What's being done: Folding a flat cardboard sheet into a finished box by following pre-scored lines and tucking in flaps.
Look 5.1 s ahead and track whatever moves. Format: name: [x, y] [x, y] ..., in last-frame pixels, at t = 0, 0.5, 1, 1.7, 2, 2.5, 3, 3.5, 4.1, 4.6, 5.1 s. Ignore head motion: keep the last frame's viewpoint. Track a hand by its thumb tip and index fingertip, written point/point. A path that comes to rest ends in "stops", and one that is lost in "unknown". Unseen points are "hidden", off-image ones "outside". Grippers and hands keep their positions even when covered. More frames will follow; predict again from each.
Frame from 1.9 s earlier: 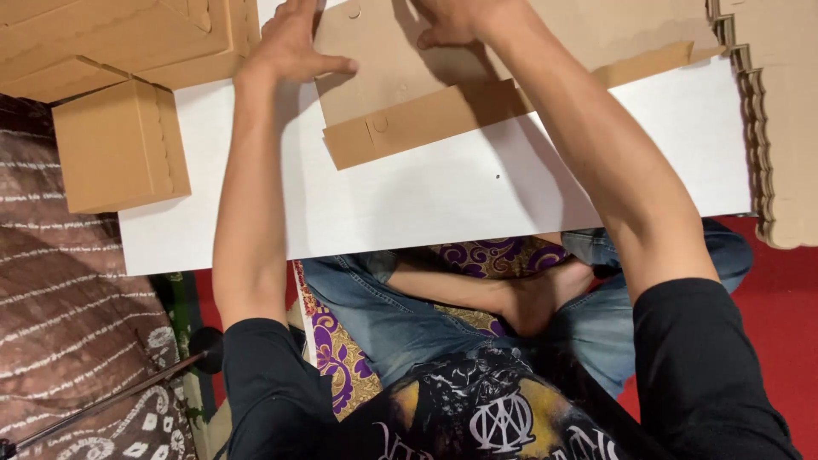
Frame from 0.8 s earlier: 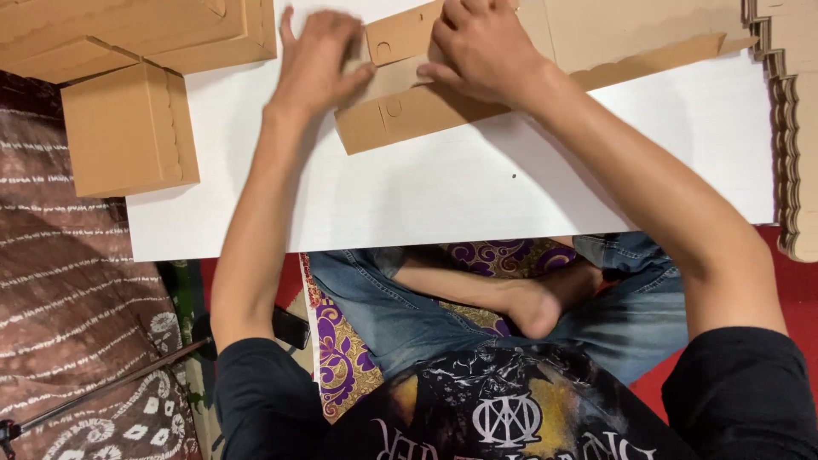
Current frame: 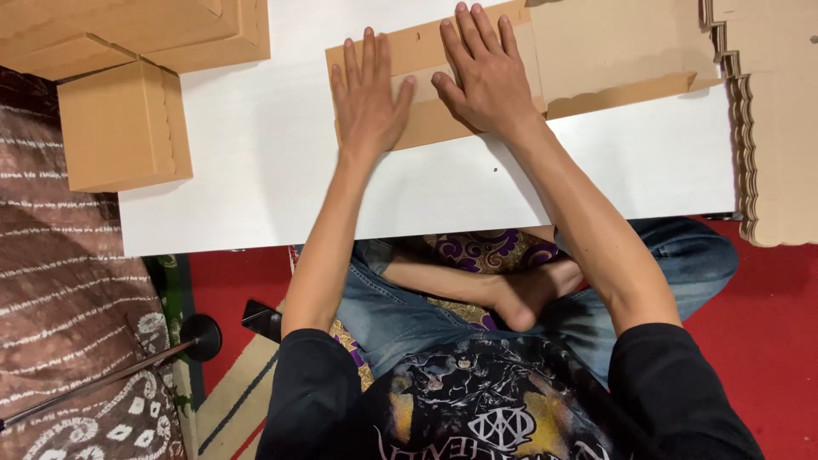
left hand: [409, 80]/[380, 36] [382, 93]/[370, 40] [402, 85]/[365, 43] [415, 81]/[398, 34] [408, 84]/[384, 39] [445, 77]/[427, 31] [418, 74]/[391, 31] [411, 87]/[381, 41] [413, 86]/[402, 36] [405, 74]/[379, 33] [331, 78]/[319, 39]
right hand: [434, 74]/[447, 21] [367, 89]/[376, 35] [419, 59]/[453, 15] [415, 57]/[443, 19] [440, 43]/[449, 25] [442, 45]/[443, 24] [447, 43]/[447, 23] [442, 50]/[480, 1] [423, 80]/[419, 33] [426, 64]/[452, 10] [440, 53]/[448, 18]

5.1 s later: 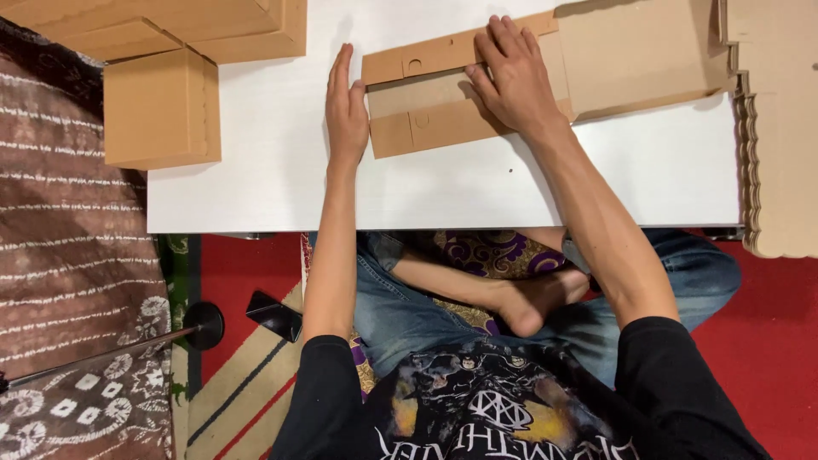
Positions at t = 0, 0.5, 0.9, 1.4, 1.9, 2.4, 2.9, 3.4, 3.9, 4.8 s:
brown die-cut cardboard box blank: [552, 74] [544, 65] [544, 69] [544, 67] [536, 59] [542, 54] [501, 35] [489, 10] [493, 11] [501, 13]
left hand: [361, 85]/[353, 48] [364, 89]/[365, 67] [367, 81]/[371, 76] [396, 61]/[409, 43] [382, 43]/[395, 28] [375, 45]/[373, 21] [359, 84]/[360, 88] [381, 90]/[381, 96] [390, 92]/[390, 97] [400, 91]/[399, 101]
right hand: [468, 67]/[477, 36] [465, 72]/[474, 66] [453, 79]/[463, 36] [447, 88]/[451, 35] [435, 120]/[450, 96] [446, 124]/[447, 98] [426, 112]/[423, 112] [402, 112]/[404, 109] [403, 118]/[399, 111] [406, 109]/[405, 110]

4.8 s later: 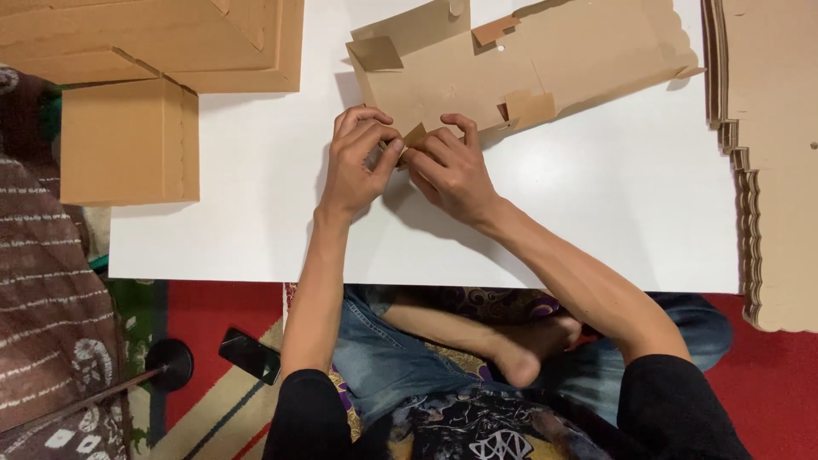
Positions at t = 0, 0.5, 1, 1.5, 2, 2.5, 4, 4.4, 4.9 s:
left hand: [403, 139]/[401, 148] [404, 139]/[401, 147] [398, 136]/[400, 145] [404, 143]/[408, 146] [415, 164]/[413, 143] [415, 164]/[413, 145] [413, 156]/[412, 152] [417, 159]/[415, 160] [399, 146]/[399, 131]
right hand: [407, 155]/[407, 157] [409, 154]/[407, 155] [409, 156]/[409, 157] [410, 152]/[411, 154] [414, 152]/[415, 150] [418, 153]/[422, 144] [422, 150]/[425, 150] [425, 152]/[428, 153] [538, 133]/[549, 101]

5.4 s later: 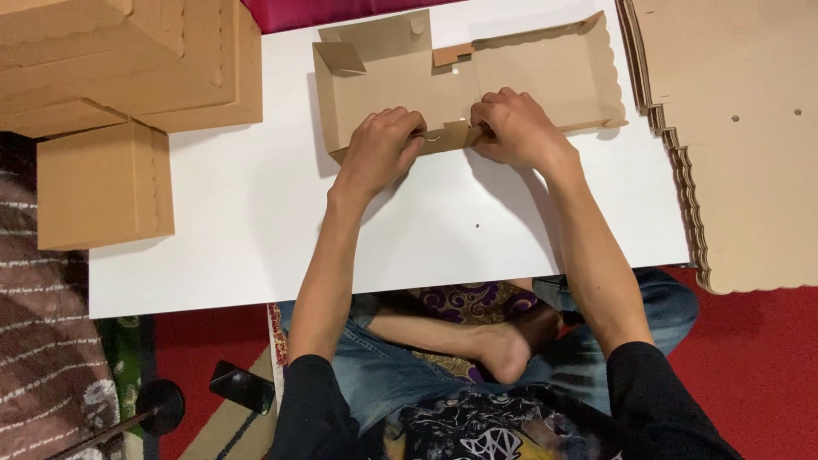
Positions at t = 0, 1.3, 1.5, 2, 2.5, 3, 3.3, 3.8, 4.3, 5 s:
brown die-cut cardboard box blank: [463, 89] [418, 79] [402, 78] [398, 79] [397, 81] [393, 83] [392, 83] [394, 83] [395, 84] [410, 91]
left hand: [416, 141]/[417, 135] [409, 139]/[418, 126] [404, 136]/[410, 126] [405, 130]/[406, 133] [399, 135]/[403, 138] [394, 139]/[401, 135] [393, 138]/[398, 133] [398, 138]/[404, 134] [404, 137]/[413, 133] [411, 155]/[415, 135]
right hand: [484, 143]/[485, 130] [433, 126]/[432, 126] [426, 130]/[432, 138] [418, 136]/[419, 137] [420, 136]/[423, 144] [417, 139]/[417, 147] [410, 138]/[410, 144] [415, 135]/[414, 143] [419, 133]/[416, 139] [427, 144]/[432, 130]

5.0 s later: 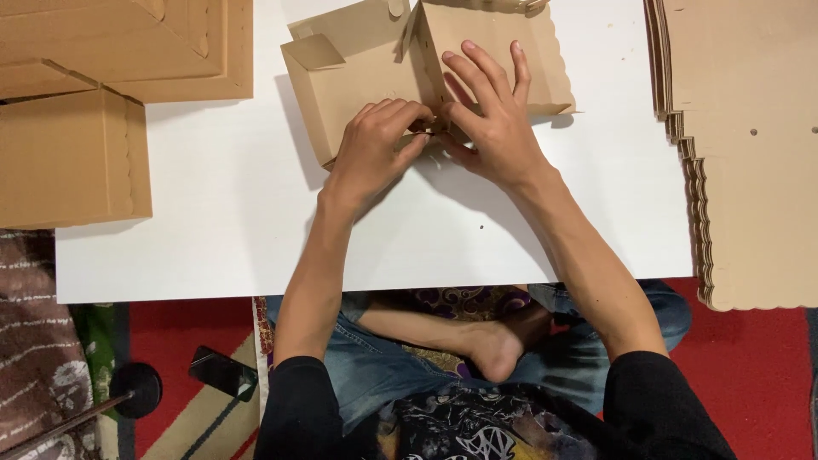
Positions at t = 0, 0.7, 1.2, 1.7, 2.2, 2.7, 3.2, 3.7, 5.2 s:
brown die-cut cardboard box blank: [427, 70] [432, 71] [432, 73] [433, 74] [457, 65] [461, 58] [429, 95] [404, 118] [401, 98]
left hand: [423, 141]/[429, 119] [424, 146]/[430, 130] [428, 149]/[431, 138] [428, 145]/[429, 141] [410, 154]/[406, 149] [416, 156]/[416, 127] [335, 68]/[336, 42] [355, 53]/[349, 35] [360, 154]/[352, 142]
right hand: [439, 130]/[446, 115] [444, 138]/[444, 128] [441, 142]/[446, 140] [445, 145]/[441, 141] [462, 137]/[464, 131] [455, 129]/[456, 116] [455, 162]/[438, 161] [461, 134]/[450, 134] [523, 41]/[520, 34]

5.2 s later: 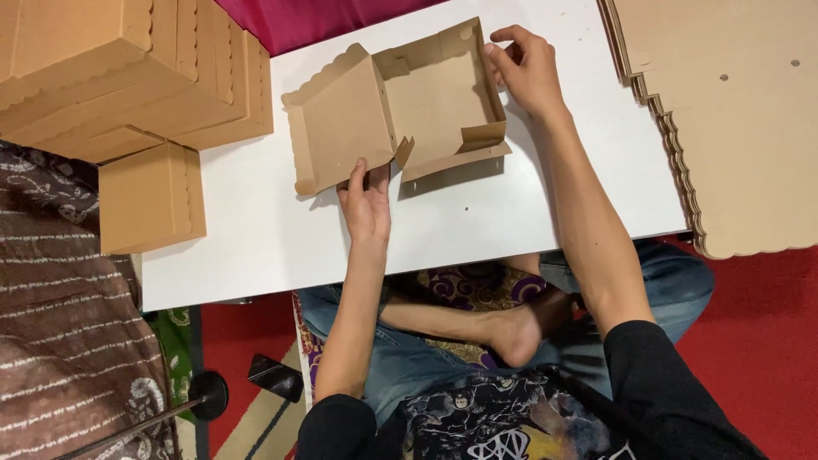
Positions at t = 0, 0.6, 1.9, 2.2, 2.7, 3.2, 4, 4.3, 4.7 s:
brown die-cut cardboard box blank: [390, 112] [394, 117] [379, 108] [378, 107] [373, 120] stops
left hand: [358, 166]/[353, 157] [489, 150]/[486, 117] [456, 93]/[464, 83] [447, 91]/[450, 81] [459, 120]/[470, 113] [459, 127]/[476, 114] [457, 129]/[475, 115] [458, 130]/[476, 116] [470, 138]/[480, 118]
right hand: [491, 46]/[489, 40] [535, 50]/[529, 66] [511, 136]/[482, 117] [500, 153]/[481, 123] [482, 125]/[480, 127] stops

